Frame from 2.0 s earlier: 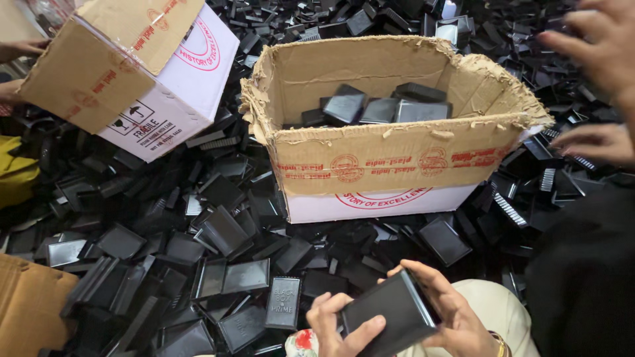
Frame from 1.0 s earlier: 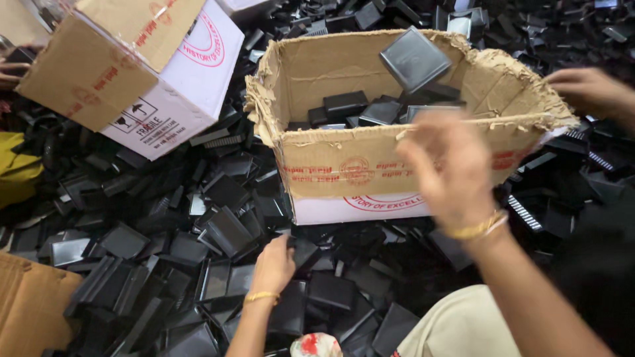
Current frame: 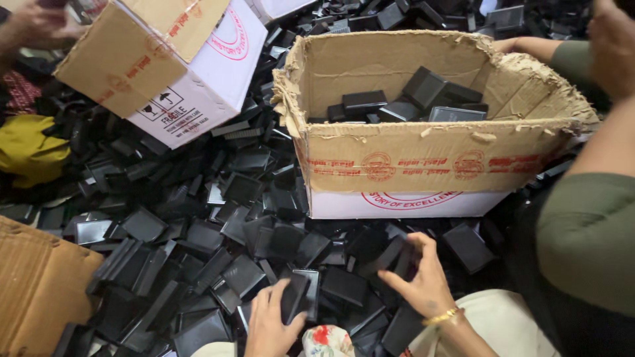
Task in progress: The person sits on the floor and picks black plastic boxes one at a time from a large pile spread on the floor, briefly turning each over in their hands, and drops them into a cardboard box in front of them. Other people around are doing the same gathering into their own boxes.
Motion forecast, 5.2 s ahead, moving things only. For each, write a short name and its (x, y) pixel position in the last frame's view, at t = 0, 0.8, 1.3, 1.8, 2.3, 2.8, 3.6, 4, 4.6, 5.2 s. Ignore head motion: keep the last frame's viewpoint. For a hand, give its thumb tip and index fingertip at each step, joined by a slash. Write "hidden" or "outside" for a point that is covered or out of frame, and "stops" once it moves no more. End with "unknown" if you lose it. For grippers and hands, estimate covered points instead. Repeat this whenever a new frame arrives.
black plastic box: (294, 297) (390, 281) (415, 295) (394, 270) (433, 98) stops
black plastic box: hidden hidden hidden hidden (343, 291) (375, 306) (466, 111) (494, 103) stops
black plastic box: hidden hidden hidden hidden hidden hidden (367, 280) (354, 285) (373, 289) (365, 311)
left hand: (306, 316)/(289, 277) (405, 317)/(389, 270) (430, 335)/(412, 284) (360, 293)/(352, 265) (291, 260)/(273, 243) (378, 343)/(358, 306) (304, 247)/(305, 229) (276, 276)/(278, 262) (386, 342)/(369, 292) (384, 330)/(353, 272)
right hand: (382, 276)/(410, 238) (436, 296)/(417, 239) (444, 323)/(427, 251) (414, 274)/(415, 242) (380, 342)/(345, 310) (408, 335)/(397, 267) (462, 166)/(496, 133) (353, 310)/(348, 272) (374, 302)/(375, 257) (381, 350)/(366, 288)

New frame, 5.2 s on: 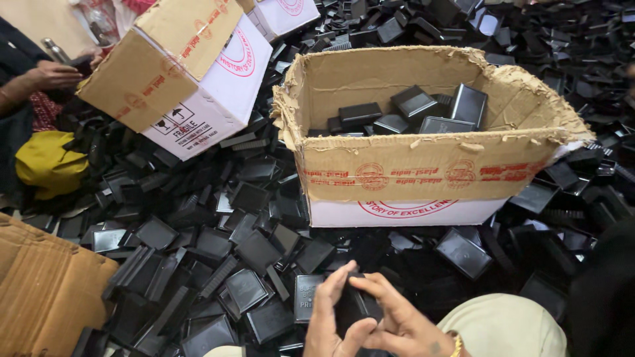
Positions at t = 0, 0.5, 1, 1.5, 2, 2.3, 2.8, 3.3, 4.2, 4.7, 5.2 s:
black plastic box: (355, 305) (362, 295) (416, 127) hidden hidden hidden hidden hidden hidden hidden hidden
black plastic box: hidden hidden hidden hidden (398, 292) (399, 297) (359, 313) (374, 304) hidden hidden hidden
black plastic box: hidden hidden hidden hidden hidden hidden hidden hidden (314, 283) (340, 306) (343, 298)
left hand: (371, 321)/(343, 267) (346, 320)/(338, 289) (299, 257)/(289, 224) (279, 275)/(273, 257) (250, 295)/(244, 277) (263, 301)/(252, 280) (369, 348)/(356, 297) (356, 327)/(347, 296) (288, 283)/(275, 282) (342, 322)/(325, 292) (354, 327)/(335, 291)
right hand: (371, 343)/(357, 284) (387, 290)/(380, 267) (347, 335)/(332, 294) (348, 325)/(372, 319) (399, 303)/(410, 276) (401, 318)/(405, 279) (385, 343)/(373, 277) (396, 307)/(392, 255) (324, 312)/(327, 262) (362, 292)/(350, 263) (366, 329)/(357, 267)

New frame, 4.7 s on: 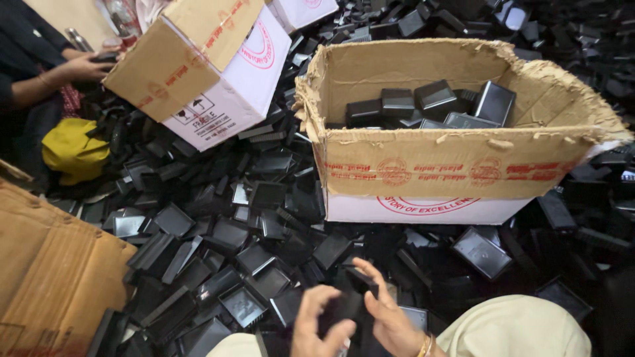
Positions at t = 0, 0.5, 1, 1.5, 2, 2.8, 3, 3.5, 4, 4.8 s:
black plastic box: (345, 307) (350, 299) (358, 302) (355, 302) hidden hidden hidden hidden hidden hidden
black plastic box: hidden hidden hidden hidden hidden (250, 267) (303, 269) (270, 290) (317, 296) (354, 304)
left hand: (347, 323)/(331, 292) (360, 329)/(343, 291) (370, 334)/(354, 292) (348, 322)/(339, 292) (290, 312)/(279, 287) (259, 287)/(243, 262) (295, 306)/(287, 274) (275, 308)/(262, 281) (314, 324)/(306, 285) (352, 339)/(357, 303)
right hand: (368, 294)/(357, 264) (373, 332)/(366, 269) (374, 336)/(362, 279) (373, 306)/(374, 285) (381, 227)/(386, 209) (377, 319)/(373, 299) (386, 311)/(384, 290) (380, 264)/(378, 259) (383, 300)/(380, 273) (379, 343)/(371, 260)

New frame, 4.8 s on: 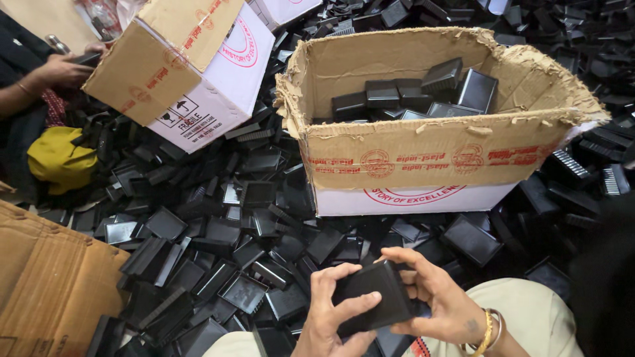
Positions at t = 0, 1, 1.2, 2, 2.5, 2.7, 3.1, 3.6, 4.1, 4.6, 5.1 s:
black plastic box: hidden (368, 291) (376, 302) (377, 288) (383, 305) (385, 309) (366, 294) hidden hidden hidden hidden
black plastic box: hidden hidden hidden hidden hidden hidden hidden hidden (342, 300) (422, 259) (432, 293)
left hand: (372, 332)/(376, 296) (293, 261)/(285, 255) (303, 270)/(291, 267) (374, 339)/(354, 293) (374, 355)/(368, 293) outside/(367, 298) (366, 318)/(352, 283) (309, 249)/(305, 220) (276, 276)/(254, 275) (366, 275)/(369, 252) (365, 311)/(367, 268)
right hand: (399, 334)/(385, 252) (384, 314)/(366, 274) (398, 321)/(384, 297) (389, 316)/(387, 241) (408, 336)/(403, 232) (408, 328)/(401, 228) (386, 299)/(374, 263) (359, 242)/(367, 224) (352, 327)/(348, 312) (439, 276)/(449, 236) (431, 320)/(436, 257)

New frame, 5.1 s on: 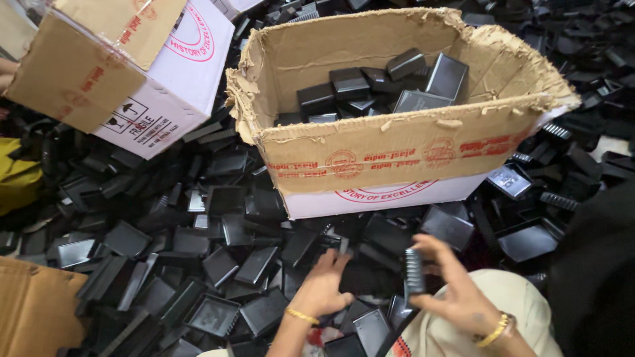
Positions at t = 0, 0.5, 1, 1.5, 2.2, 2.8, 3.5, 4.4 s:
black plastic box: (414, 276) (376, 301) (361, 297) (369, 278) hidden hidden hidden hidden
black plastic box: hidden hidden hidden hidden hidden (302, 274) (358, 303) (385, 97)
left hand: (350, 299)/(350, 256) (381, 341)/(345, 249) (384, 327)/(354, 246) (345, 303)/(341, 270) (275, 282)/(256, 265) (308, 303)/(290, 271) (372, 340)/(339, 300) (295, 267)/(287, 249)
right hand: (414, 302)/(416, 240) (391, 333)/(368, 268) (378, 328)/(365, 263) (388, 277)/(384, 250) (372, 293)/(371, 259) (337, 300)/(334, 258) (381, 328)/(360, 251) (395, 164)/(400, 131)

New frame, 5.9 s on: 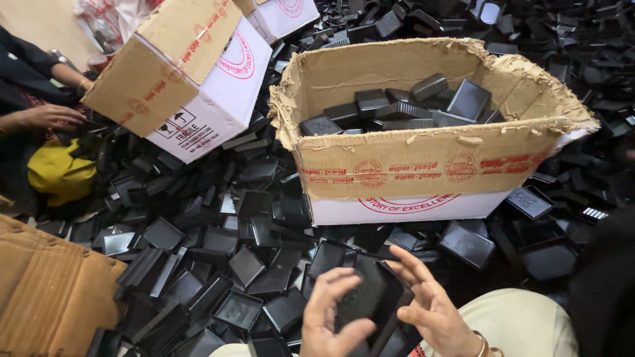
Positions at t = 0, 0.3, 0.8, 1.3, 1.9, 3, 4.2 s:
black plastic box: (367, 296) (373, 303) (377, 289) (408, 121) hidden hidden hidden
black plastic box: hidden hidden hidden hidden (445, 250) (383, 284) (481, 96)
left hand: (378, 330)/(361, 282) (379, 340)/(368, 295) (369, 327)/(359, 284) (317, 268)/(318, 257) (383, 291)/(395, 270) (364, 310)/(361, 280) (362, 322)/(350, 281)
right hand: (399, 316)/(393, 252) (394, 324)/(385, 255) (397, 289)/(389, 255) (462, 147)/(479, 136) (437, 258)/(441, 231) (403, 280)/(393, 252) (390, 295)/(381, 274)

